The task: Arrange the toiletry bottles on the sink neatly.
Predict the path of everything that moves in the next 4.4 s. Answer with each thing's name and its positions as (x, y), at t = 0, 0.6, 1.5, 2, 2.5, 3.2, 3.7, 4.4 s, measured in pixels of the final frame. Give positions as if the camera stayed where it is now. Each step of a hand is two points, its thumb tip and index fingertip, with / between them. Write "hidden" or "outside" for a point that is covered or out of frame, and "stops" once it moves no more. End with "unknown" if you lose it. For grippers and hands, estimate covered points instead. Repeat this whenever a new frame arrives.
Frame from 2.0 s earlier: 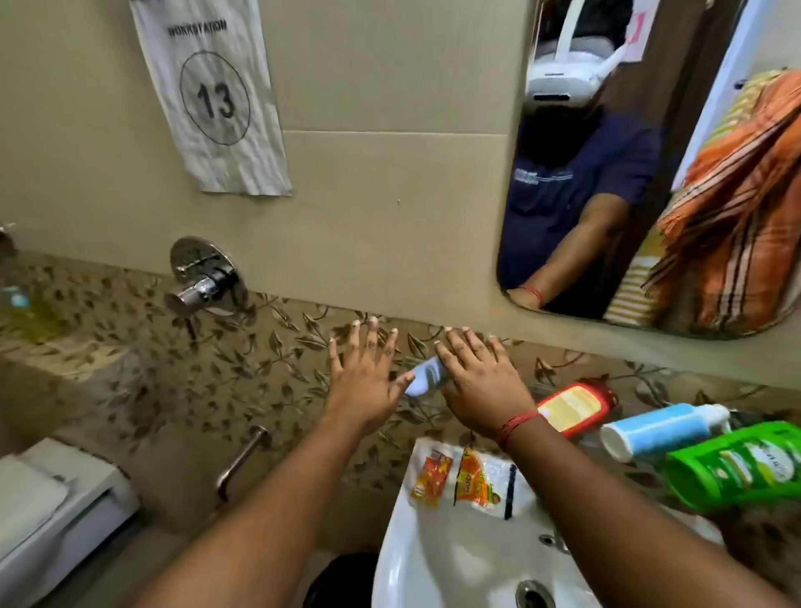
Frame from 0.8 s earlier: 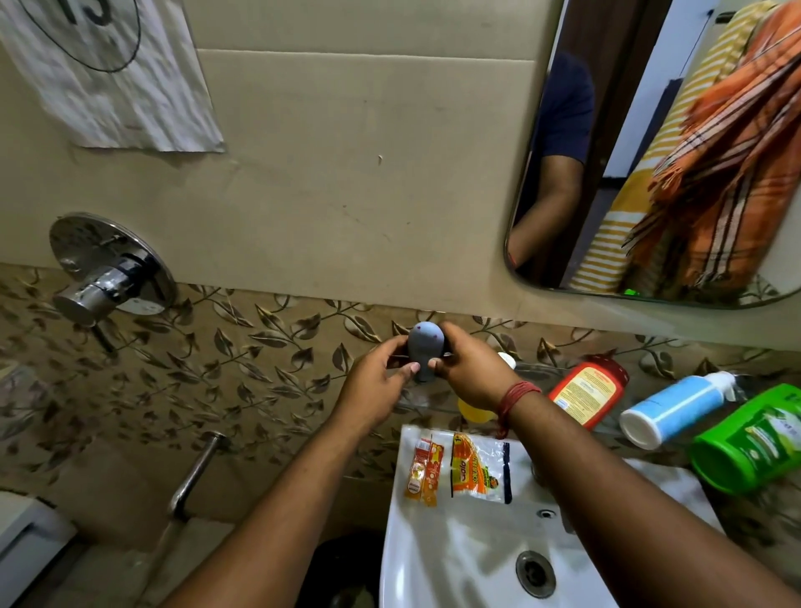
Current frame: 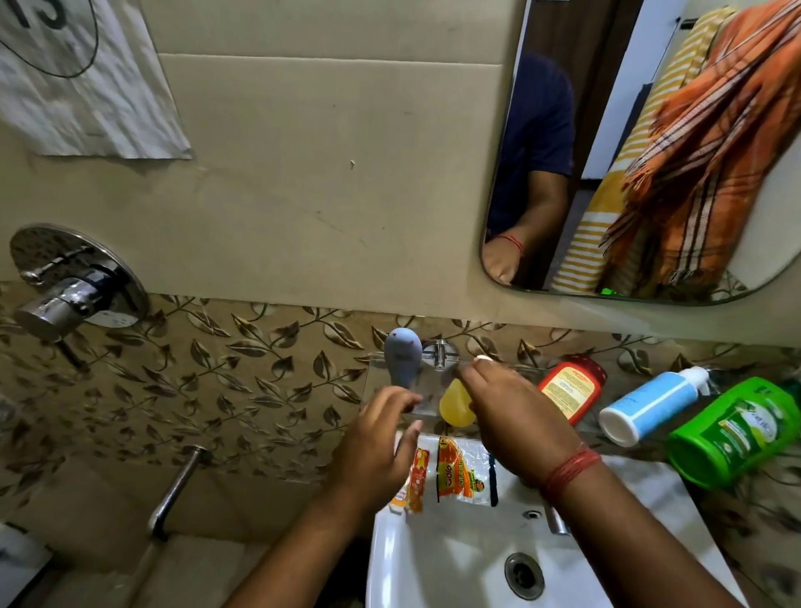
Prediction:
small yellow squeeze bottle: (459, 400) (487, 371) (487, 363) (477, 361) stops
red shampoo bottle: (566, 392) (566, 392) (566, 392) (544, 401) (548, 399) (563, 347) stops
left hand: (418, 419)/(421, 399) (452, 395)/(459, 367) (476, 394)/(458, 345) (514, 416)/(509, 397) (530, 447)/(520, 402) (555, 379)/(555, 348) (558, 381)/(557, 351) (651, 421)/(647, 384)
right hand: (470, 412)/(452, 361) (481, 373)/(469, 350) (501, 373)/(488, 339) (544, 423)/(567, 413) (535, 453)/(566, 414) (576, 379)/(581, 350) (578, 381)/(586, 350) (694, 448)/(702, 430)

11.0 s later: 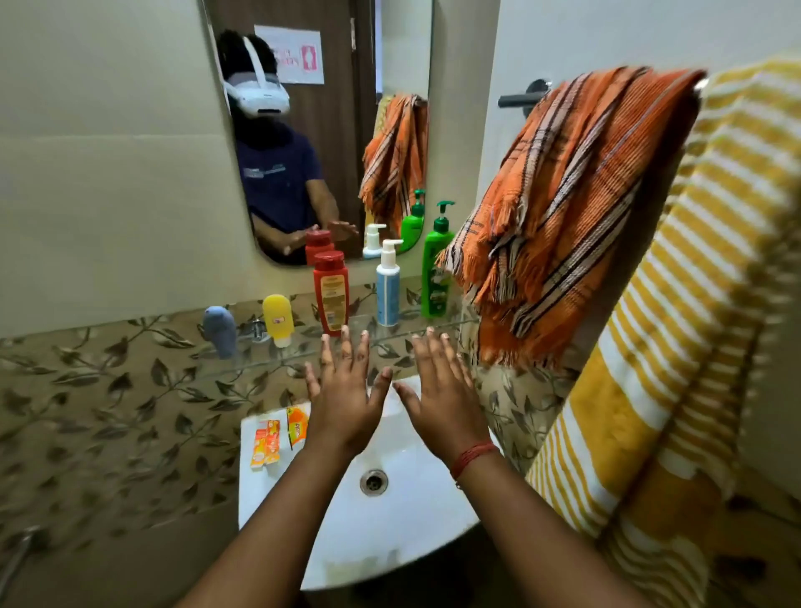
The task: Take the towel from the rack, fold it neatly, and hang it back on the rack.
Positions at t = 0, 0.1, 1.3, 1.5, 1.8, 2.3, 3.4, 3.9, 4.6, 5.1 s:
orange plaid towel: (563, 213) (563, 213) (531, 222) (522, 234) (529, 244) (501, 265) (416, 438) (397, 393) (443, 362) (426, 392)
left hand: (385, 369)/(363, 328) (395, 343)/(372, 303) (566, 161)/(542, 146) (549, 180)/(537, 156) (531, 234)/(537, 211) (517, 183)/(487, 170) (420, 340)/(420, 355) (364, 281)/(373, 316) (405, 313)/(403, 321) (400, 295)/(392, 304)

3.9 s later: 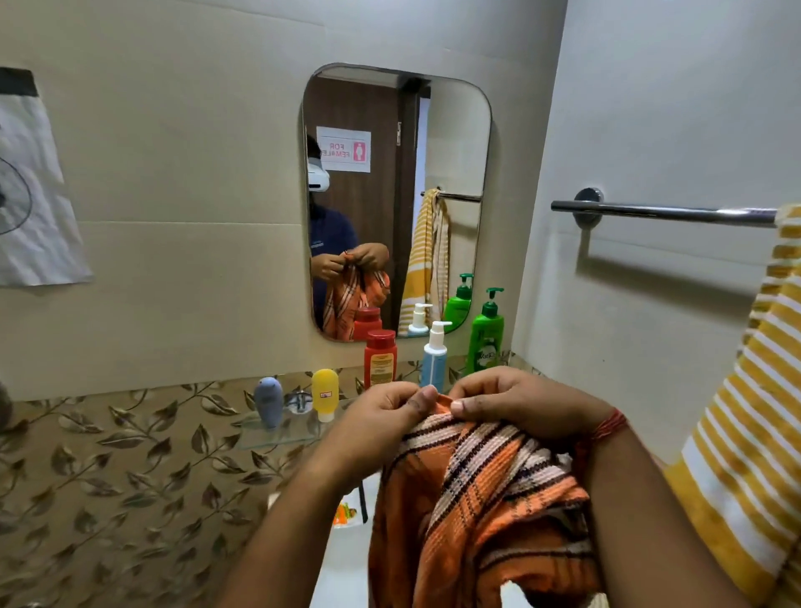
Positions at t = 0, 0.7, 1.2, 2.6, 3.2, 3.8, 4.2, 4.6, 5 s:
orange plaid towel: (476, 508) (518, 475) (492, 503) (455, 485) (453, 473) (451, 457) (455, 457) (463, 474) (453, 452)
left hand: (438, 384)/(440, 416) (471, 416)/(465, 420) (464, 394)/(453, 402) (463, 385)/(438, 339) (423, 378)/(408, 340) (399, 339)/(390, 341) (430, 347)/(432, 367) (471, 371)/(464, 355) (354, 341)/(360, 348)
right hand: (451, 406)/(446, 418) (530, 334)/(513, 341) (455, 403)/(453, 412) (427, 367)/(418, 375) (464, 369)/(461, 388) (486, 381)/(485, 394) (476, 377)/(473, 384) (458, 352)/(438, 372) (505, 371)/(498, 382)

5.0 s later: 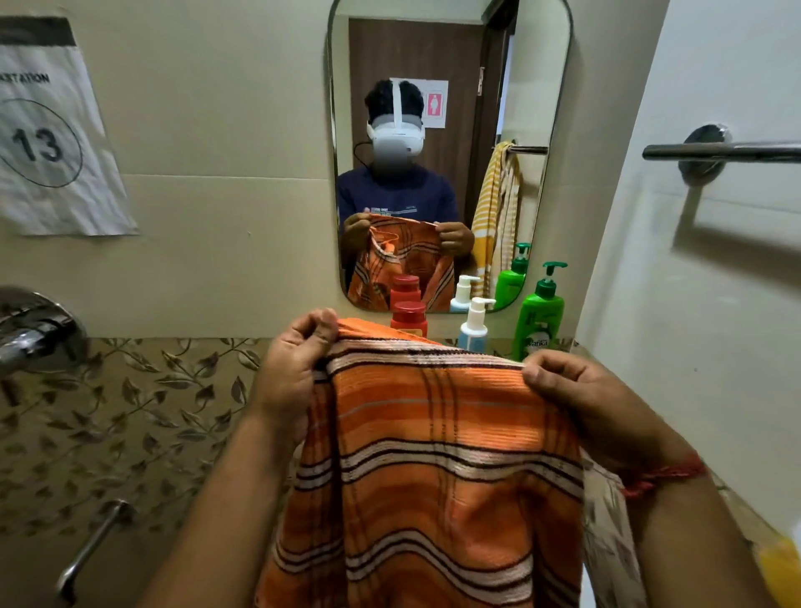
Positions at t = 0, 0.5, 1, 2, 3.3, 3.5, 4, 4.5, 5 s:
orange plaid towel: (432, 470) (422, 471) (416, 475) (425, 469) (430, 502) (435, 506) (441, 509) (459, 523) (455, 520)
left hand: (338, 314)/(347, 323) (388, 331)/(388, 337) (399, 329)/(401, 336) (330, 306)/(336, 312) (441, 363)/(448, 394) (412, 362)/(413, 401) (448, 385)/(444, 405) (485, 399)/(488, 378) (480, 402)/(484, 369)
right hand: (523, 375)/(520, 385) (499, 369)/(505, 365) (488, 350)/(470, 359) (501, 363)/(510, 357) (463, 397)/(457, 398) (491, 427)/(479, 432) (470, 403)/(473, 420) (467, 383)/(468, 403) (466, 386)/(470, 403)

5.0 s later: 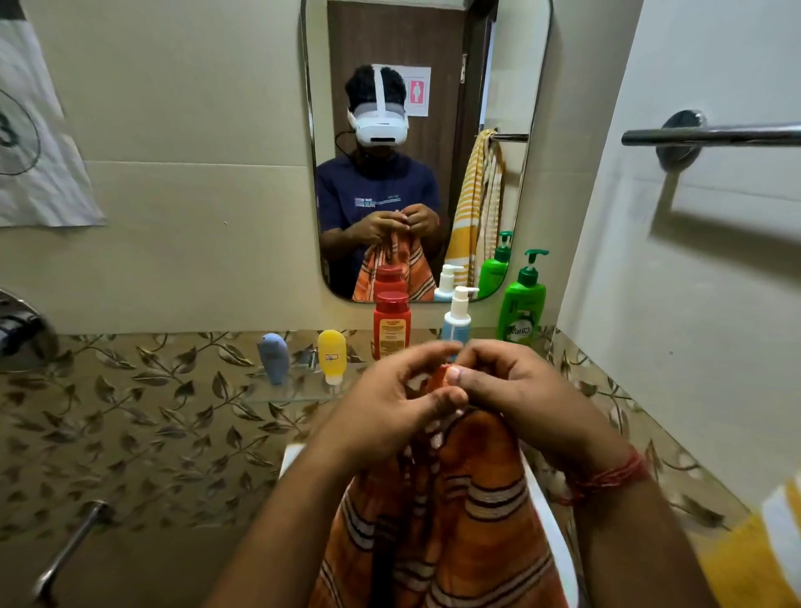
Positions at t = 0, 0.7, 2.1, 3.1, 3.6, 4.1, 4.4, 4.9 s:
orange plaid towel: (438, 508) (426, 493) (403, 488) (423, 489) (456, 526) (440, 590) (405, 578) (285, 544)
left hand: (463, 390)/(466, 356) (397, 355)/(393, 376) (394, 353)/(407, 384) (379, 347)/(394, 369) (422, 352)/(443, 377) (479, 403)/(479, 412) (397, 474)/(405, 455) (323, 374)/(343, 393)
right hand: (448, 374)/(453, 391) (472, 396)/(472, 410) (480, 402)/(467, 402) (521, 397)/(508, 368) (575, 473)/(560, 430) (448, 480)/(448, 485) (434, 444)/(441, 459) (327, 408)/(319, 429)

